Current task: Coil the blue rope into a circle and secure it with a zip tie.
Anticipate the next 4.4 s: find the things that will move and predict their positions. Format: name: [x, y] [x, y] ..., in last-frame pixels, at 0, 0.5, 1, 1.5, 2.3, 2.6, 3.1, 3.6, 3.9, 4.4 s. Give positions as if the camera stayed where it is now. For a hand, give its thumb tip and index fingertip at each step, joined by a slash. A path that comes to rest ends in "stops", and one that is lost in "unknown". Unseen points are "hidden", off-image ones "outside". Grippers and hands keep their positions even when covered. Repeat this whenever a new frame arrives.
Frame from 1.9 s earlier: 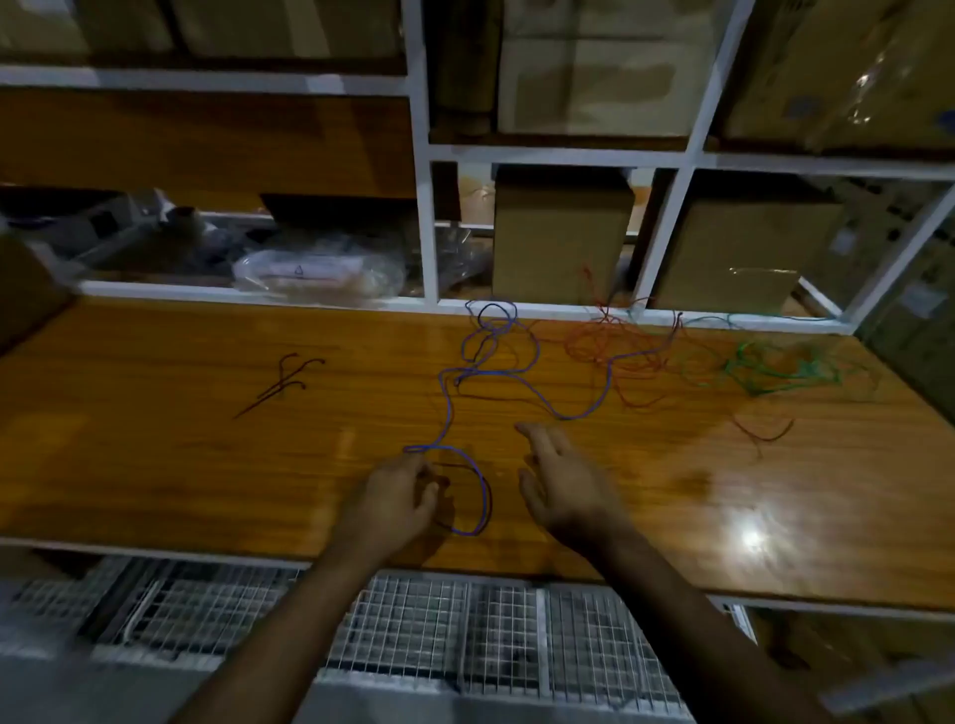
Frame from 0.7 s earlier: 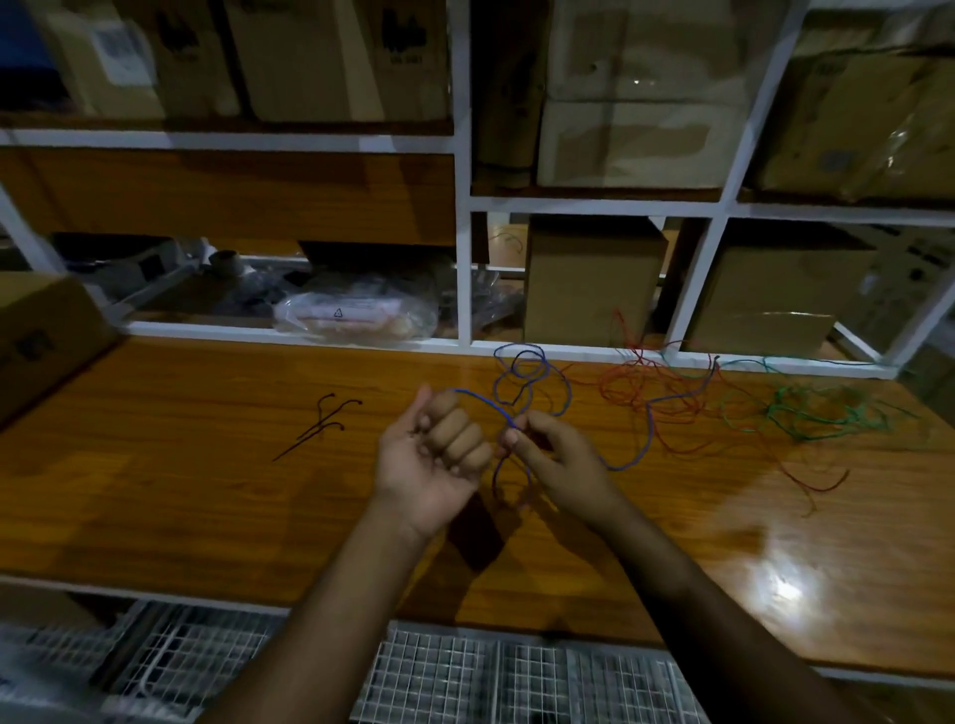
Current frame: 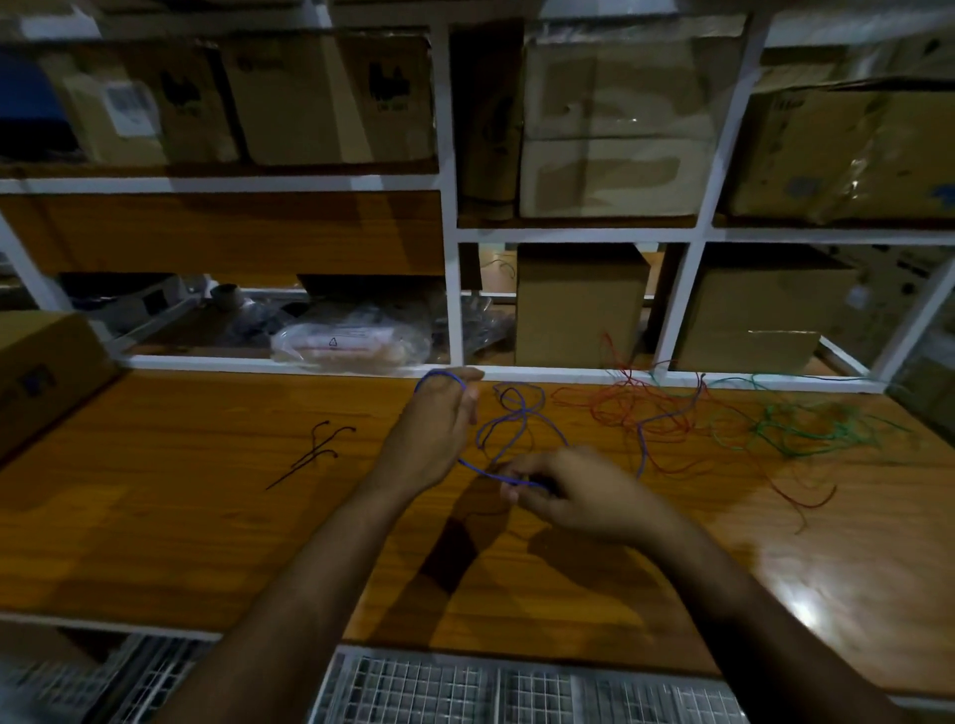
blue rope: [500, 445] [542, 438] [520, 448] [570, 467] [507, 457] [528, 459] [540, 499] [528, 416] [548, 428] [541, 440]
left hand: [473, 383]/[475, 417] [505, 385]/[495, 439] [444, 338]/[462, 363] [557, 431]/[551, 489] [443, 326]/[485, 339] [511, 400]/[506, 425] [559, 399]/[547, 467] [452, 288]/[479, 314] [531, 358]/[524, 378] [577, 393]/[560, 448]
right hand: [510, 488]/[506, 497] [541, 391]/[530, 407] [508, 498]/[503, 526] [595, 389]/[594, 394] [517, 511]/[514, 515] [565, 462]/[570, 489] [586, 370]/[574, 380] [518, 420]/[502, 437] [555, 435]/[550, 457] [592, 361]/[588, 367]

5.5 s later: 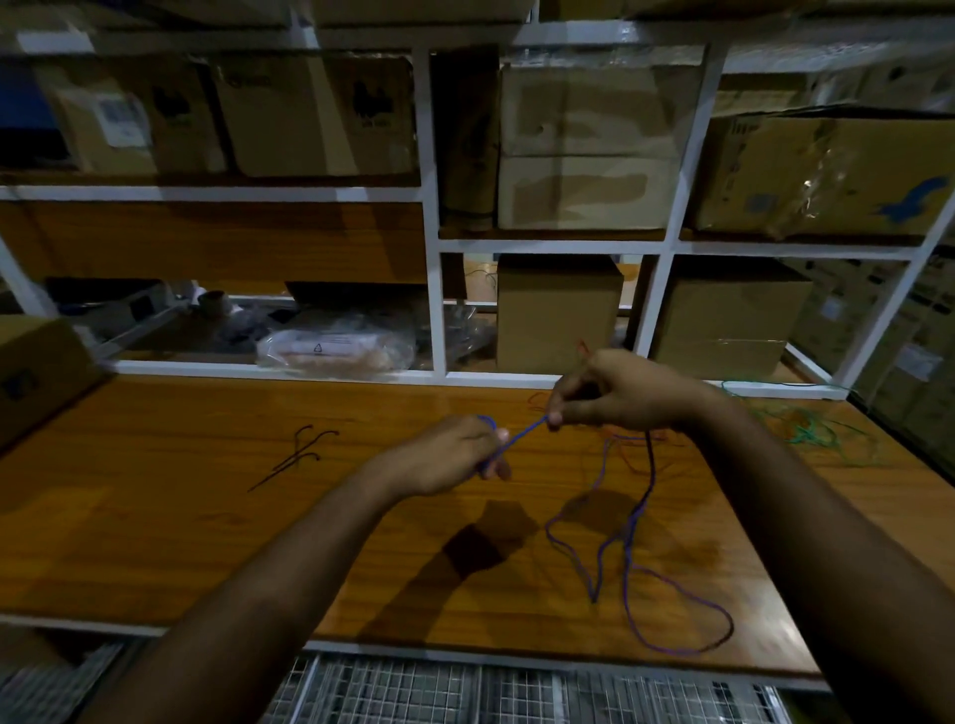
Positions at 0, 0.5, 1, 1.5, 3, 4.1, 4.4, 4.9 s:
blue rope: [515, 440] [447, 400] [468, 415] [491, 446] [436, 404] [444, 392] [431, 386] [433, 395]
left hand: [504, 426]/[487, 474] [423, 325]/[438, 360] [417, 314]/[436, 338] [467, 356]/[463, 377] [415, 317]/[433, 334] [402, 326]/[406, 365] [387, 326]/[394, 362] [403, 339]/[404, 378]
right hand: [552, 414]/[551, 426] [495, 387]/[485, 414] [491, 428]/[487, 460] [517, 460]/[535, 488] [478, 460]/[456, 483] [489, 377]/[442, 396] [566, 362]/[486, 384] [537, 384]/[523, 384]

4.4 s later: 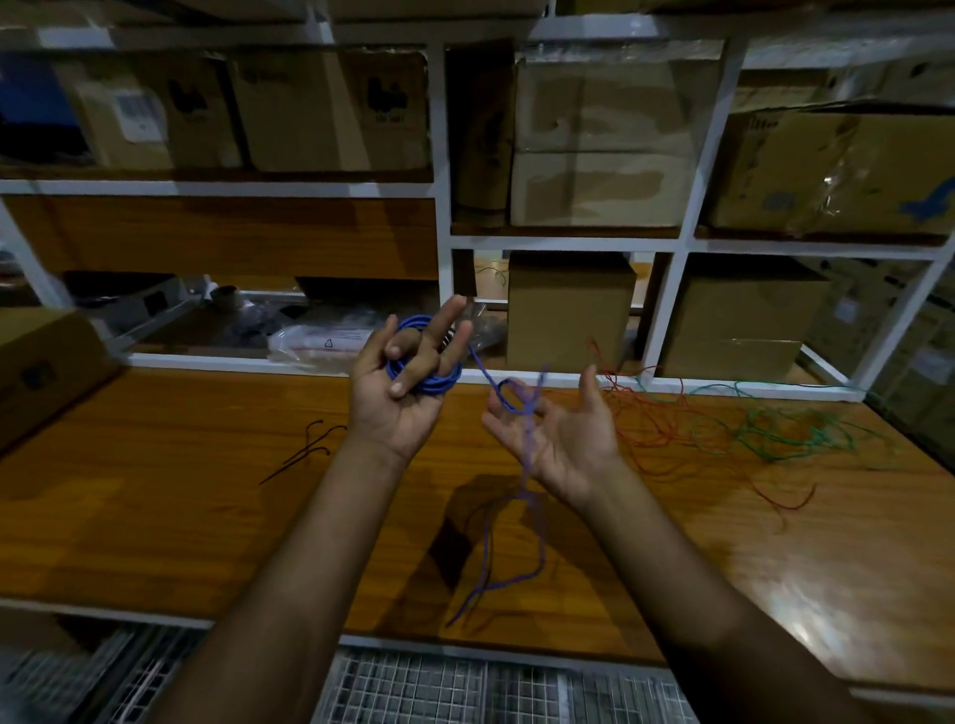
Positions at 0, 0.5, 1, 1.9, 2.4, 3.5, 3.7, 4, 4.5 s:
blue rope: [445, 381] [446, 389] [451, 387] [446, 388] [451, 401] [448, 399] [451, 400] [452, 405] [455, 408]
left hand: [402, 319]/[409, 356] [417, 332]/[418, 372] [434, 335]/[427, 371] [428, 348]/[426, 385] [441, 356]/[435, 397] [447, 363]/[438, 405] [452, 367]/[445, 410] [460, 380]/[451, 416] [454, 364]/[435, 404]
right hand: [580, 358]/[498, 380] [551, 379]/[537, 380] [497, 402]/[486, 398] [516, 387]/[499, 395] [551, 354]/[544, 359] [570, 344]/[552, 357] [578, 326]/[564, 337] [578, 304]/[576, 307] [532, 432]/[528, 442]

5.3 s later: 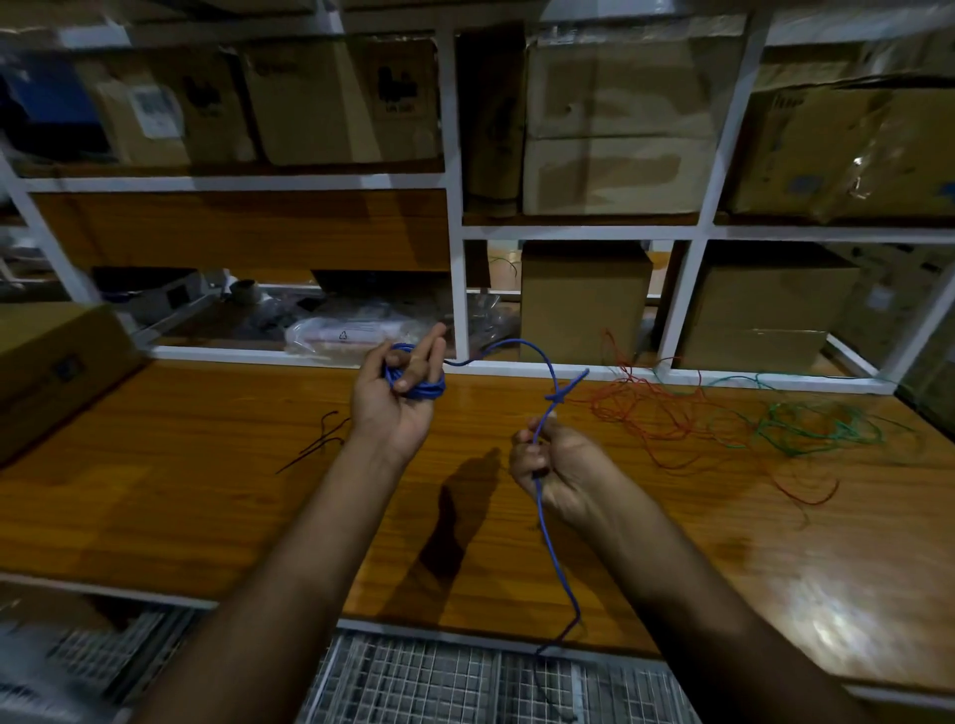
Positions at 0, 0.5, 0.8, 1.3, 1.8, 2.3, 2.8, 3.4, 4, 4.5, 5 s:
blue rope: [421, 379] [425, 381] [435, 393] [450, 403] [432, 388] [439, 385] [434, 384] [447, 390] [429, 397] [411, 357] [445, 364]
left hand: [396, 340]/[403, 364] [397, 342]/[407, 367] [422, 360]/[435, 383] [435, 353]/[449, 385] [414, 333]/[426, 366] [419, 329]/[428, 363] [409, 328]/[420, 367] [428, 343]/[435, 378] [441, 325]/[444, 365] [393, 301]/[420, 306] [481, 363]/[477, 397]
right hand: [541, 416]/[530, 425] [548, 408]/[541, 413] [535, 408]/[533, 385] [563, 380]/[530, 366] [573, 387]/[555, 392] [569, 422]/[571, 408] [557, 422]/[569, 395] [563, 471]/[560, 470] [536, 463]/[543, 442] [494, 404]/[486, 414] [485, 442]/[478, 458]

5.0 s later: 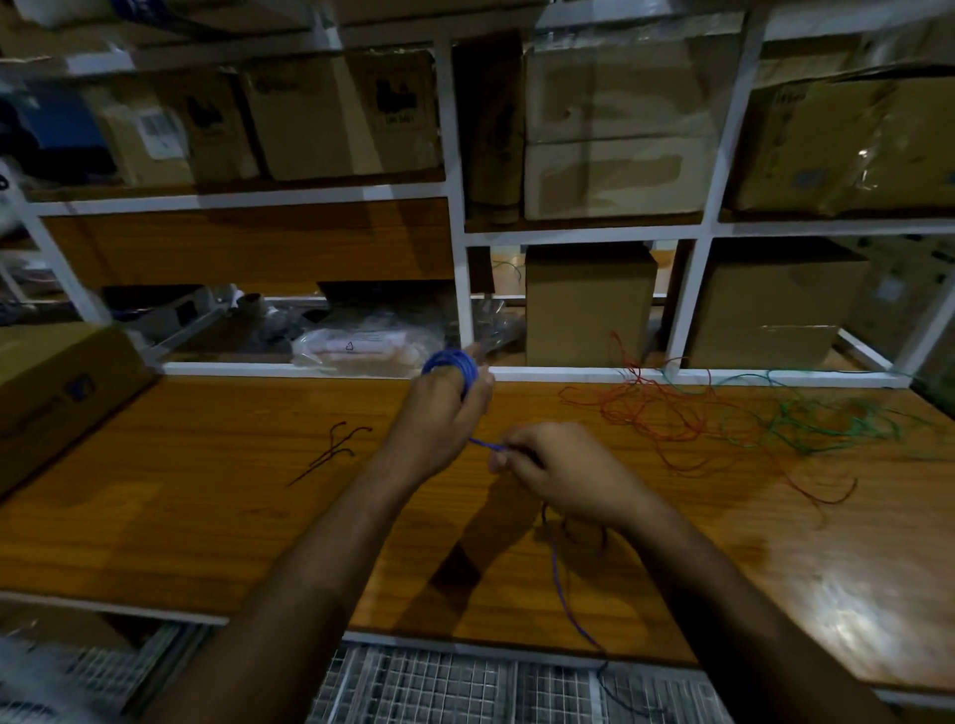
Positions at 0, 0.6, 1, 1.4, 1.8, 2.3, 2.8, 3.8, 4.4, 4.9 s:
blue rope: [451, 373] [486, 436] [476, 416] [464, 414] [456, 399] [456, 410] [472, 424] [424, 374] [492, 446] [464, 413]
left hand: [487, 372]/[484, 406] [493, 380]/[486, 422] [469, 372]/[490, 403] [461, 371]/[467, 406] [437, 357]/[439, 381] [442, 363]/[442, 397] [465, 377]/[465, 412] [393, 326]/[415, 352] [498, 400]/[492, 466] [440, 358]/[456, 383]
right hand: [493, 451]/[487, 468] [517, 415]/[497, 419] [513, 421]/[487, 405] [530, 389]/[514, 408] [514, 438]/[502, 385] [507, 433]/[511, 423] [537, 418]/[532, 432] [518, 471]/[515, 485] [536, 399]/[540, 401] [500, 415]/[484, 432]

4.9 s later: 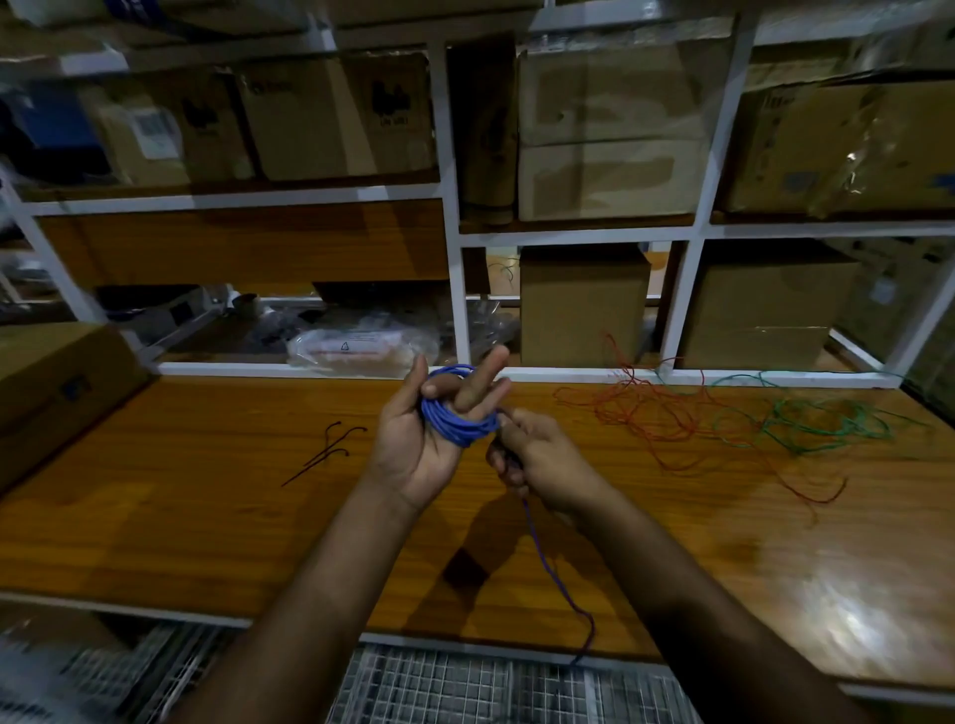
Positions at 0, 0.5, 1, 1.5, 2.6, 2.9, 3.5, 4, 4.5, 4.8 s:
blue rope: [458, 412] [456, 419] [459, 407] [431, 399] [450, 422] [481, 432] [452, 457] [447, 411] [505, 440] [522, 450]
left hand: [434, 357]/[450, 382] [473, 404]/[479, 447] [430, 356]/[454, 394] [462, 388]/[469, 404] [433, 371]/[476, 406] [488, 394]/[518, 436] [443, 392]/[440, 451] [418, 362]/[444, 386] [522, 414]/[534, 466] [509, 399]/[546, 471]
right hand: [494, 414]/[478, 431] [511, 435]/[513, 450] [519, 421]/[512, 446] [504, 501]/[504, 516] [500, 480]/[505, 484] [512, 473]/[523, 469] [622, 387]/[625, 386] [508, 516]/[495, 509] [518, 470]/[518, 474] [519, 456]/[532, 443]

